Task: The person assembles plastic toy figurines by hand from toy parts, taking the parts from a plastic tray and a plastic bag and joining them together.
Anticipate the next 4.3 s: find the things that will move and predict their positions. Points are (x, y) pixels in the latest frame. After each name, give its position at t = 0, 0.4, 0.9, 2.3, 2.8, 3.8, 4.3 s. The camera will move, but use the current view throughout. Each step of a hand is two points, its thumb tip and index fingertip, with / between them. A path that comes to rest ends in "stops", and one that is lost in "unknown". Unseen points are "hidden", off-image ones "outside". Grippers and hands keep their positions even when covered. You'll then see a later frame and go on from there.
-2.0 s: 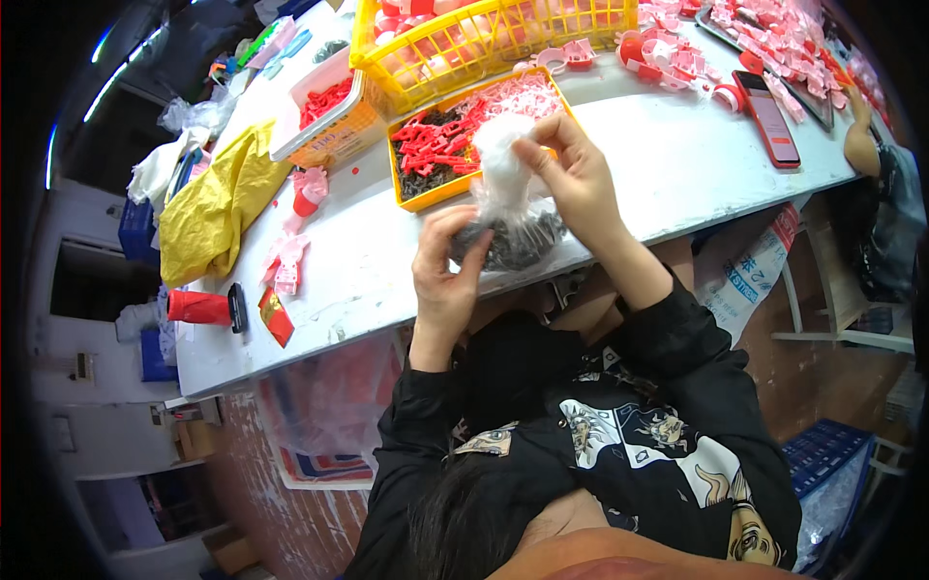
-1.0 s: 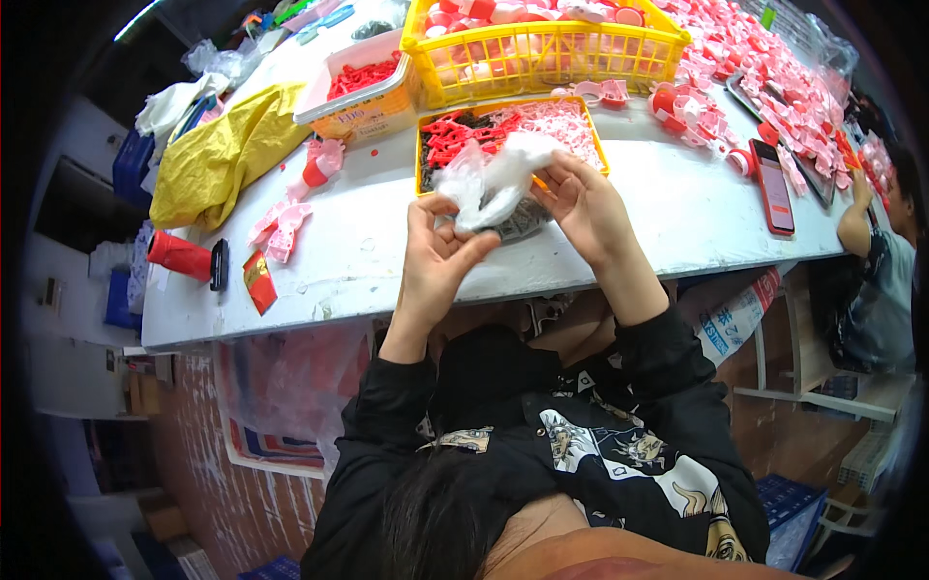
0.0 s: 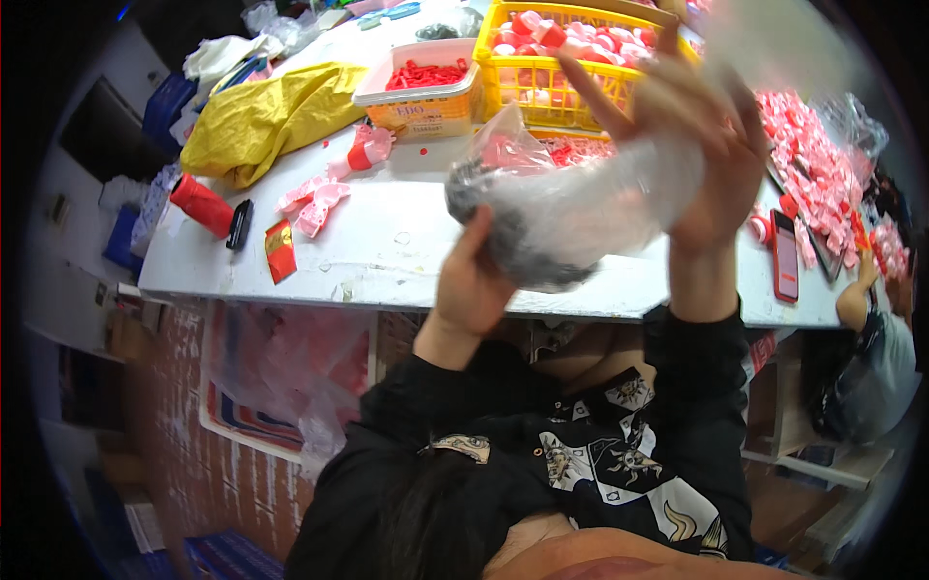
clear plastic bag of black springs: (559, 210) (483, 187) (479, 187) (538, 161) (440, 123) (392, 149) (521, 158)
left hand: (480, 207)/(518, 184) (420, 173)/(440, 172) (367, 210)/(390, 194) (364, 214)/(393, 195) (309, 217)/(339, 201) (254, 180)/(277, 169) (277, 81)/(304, 26)
right hand: (704, 73)/(653, 38) (629, 200)/(623, 191) (621, 160)/(656, 132) (675, 52)/(557, 63) outside/(550, 9) (533, 115)/(527, 128) (534, 154)/(505, 161)

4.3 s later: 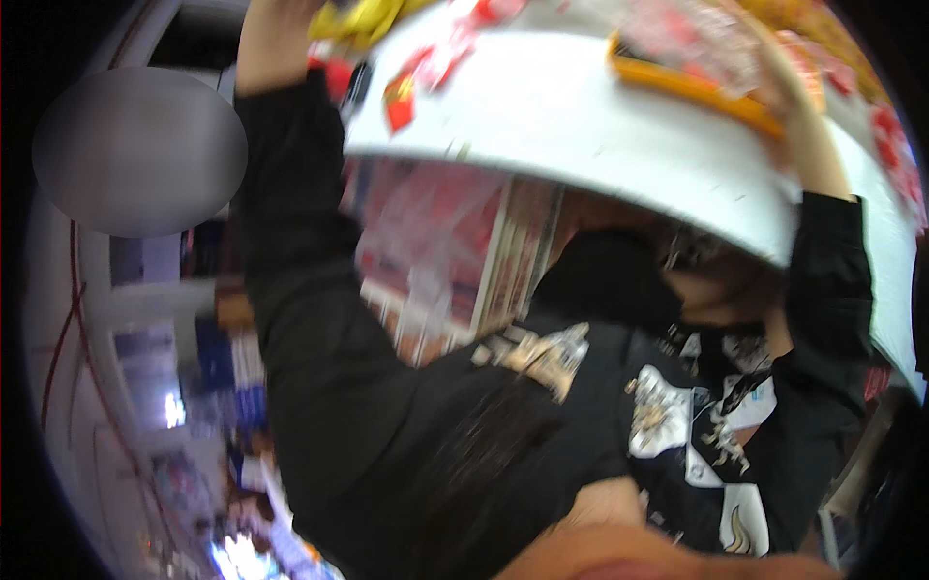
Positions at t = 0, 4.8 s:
clear plastic bag of black springs: (690, 41) outside
right hand: (708, 45)/(677, 46) (630, 93)/(616, 95)

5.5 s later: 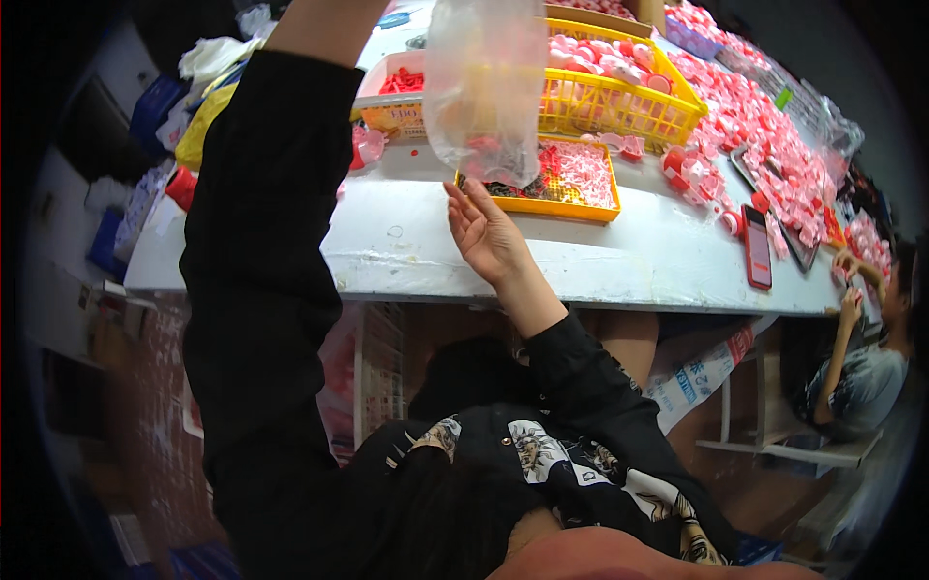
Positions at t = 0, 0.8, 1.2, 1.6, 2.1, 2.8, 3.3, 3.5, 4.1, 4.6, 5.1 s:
clear plastic bag of black springs: (486, 87) (450, 138) (451, 138) (459, 99) (444, 94) (452, 129) (453, 124) (452, 117) (457, 151) (460, 145) (416, 119)
left hand: outside (335, 182)/(345, 174) (332, 189)/(338, 175) (308, 168)/(317, 145) (274, 147)/(281, 132) (379, 222)/(368, 194) (409, 218)/(408, 198) (377, 206)/(360, 166) (332, 155)/(358, 147) (384, 222)/(377, 192) (315, 183)/(320, 163)
right hand: (476, 186)/(466, 181) (559, 141)/(556, 100) (531, 66)/(517, 100) (602, 75)/(548, 67) (624, 11)/(558, 4) (603, 142)/(585, 111) (608, 114)/(600, 109) (631, 65)/(601, 62) (614, 133)/(602, 134) (595, 140)/(586, 138) (591, 151)/(580, 146)

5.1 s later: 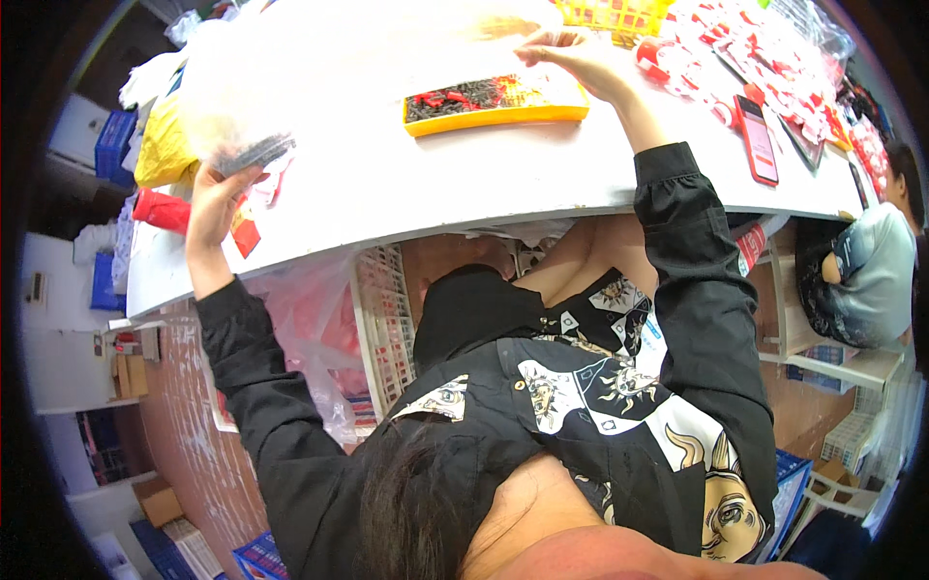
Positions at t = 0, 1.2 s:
clear plastic bag of black springs: (327, 72) (350, 12)
right hand: (530, 51)/(519, 50) (446, 116)/(458, 51)

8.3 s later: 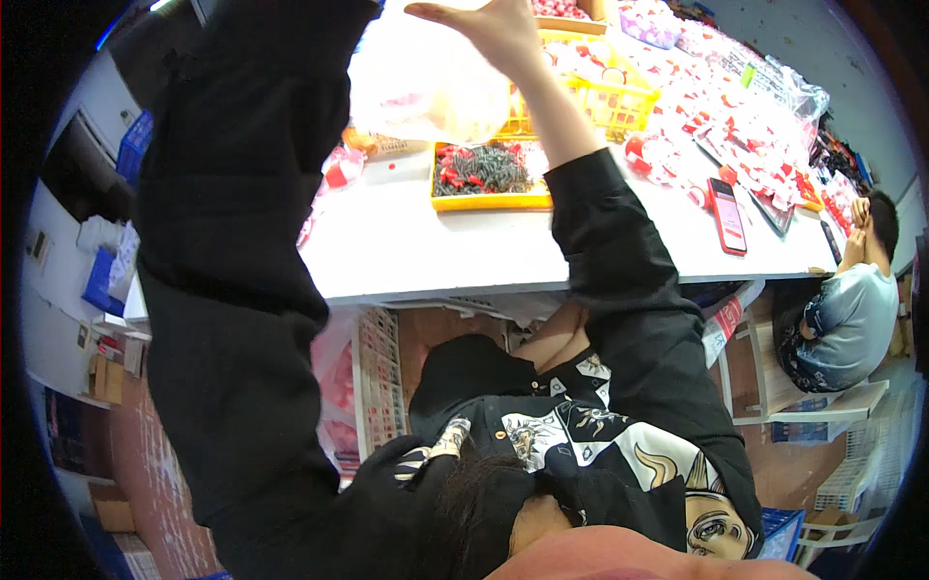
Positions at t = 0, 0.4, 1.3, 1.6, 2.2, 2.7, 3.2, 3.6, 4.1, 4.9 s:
clear plastic bag of black springs: (428, 80) (431, 57) (469, 236) (395, 258) (454, 216) (464, 324) (460, 308) (264, 165) (247, 187) (273, 177)
right hand: (416, 10)/outside (508, 13)/outside (474, 208)/(459, 196) (460, 287)/(423, 292) (458, 187)/(437, 203) (481, 306)/(443, 285) (460, 314)/(464, 317) (563, 278)/(509, 280) (572, 311)/(544, 291) (600, 220)/(602, 200)

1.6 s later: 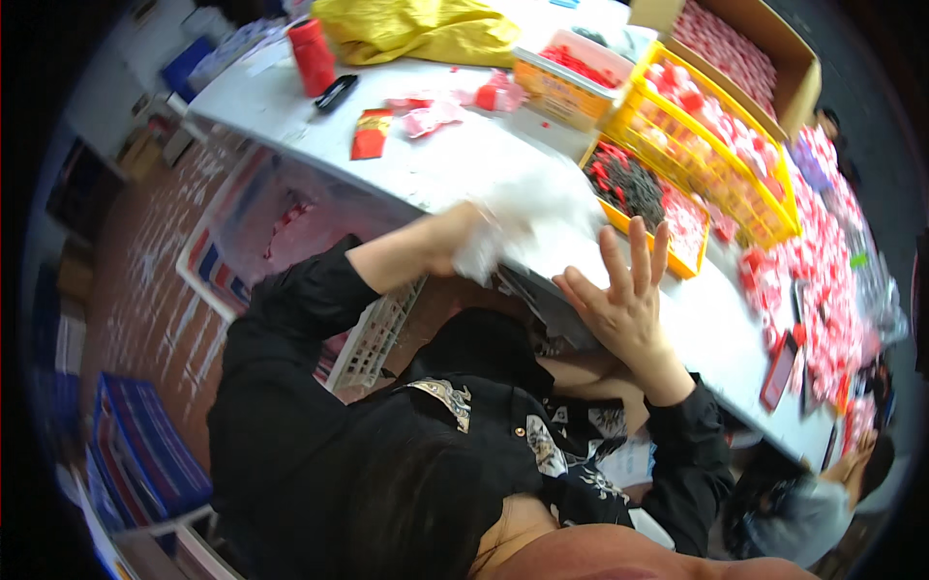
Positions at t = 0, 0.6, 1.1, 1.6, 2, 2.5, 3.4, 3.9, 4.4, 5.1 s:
clear plastic bag of black springs: (525, 210) (610, 215) (553, 316) (555, 298) (430, 38) (391, 49) (435, 54) stops
left hand: (492, 216)/(527, 222) (566, 205)/(632, 183) (541, 346)/(517, 350) (529, 288)/(565, 306) (412, 52)/(410, 34) (387, 54)/(402, 48) (641, 207)/(663, 195) (643, 171)/(640, 157) (638, 146)/(639, 142) (631, 156)/(633, 154)
right hand: (568, 279)/(547, 266) (631, 193)/(602, 192) (569, 306)/(555, 267) (552, 304)/(554, 308) (657, 335)/(604, 299) (643, 366)/(624, 329) (700, 301)/(713, 286) (692, 307)/(711, 295) (691, 313)/(709, 300) (682, 315)/(701, 298)

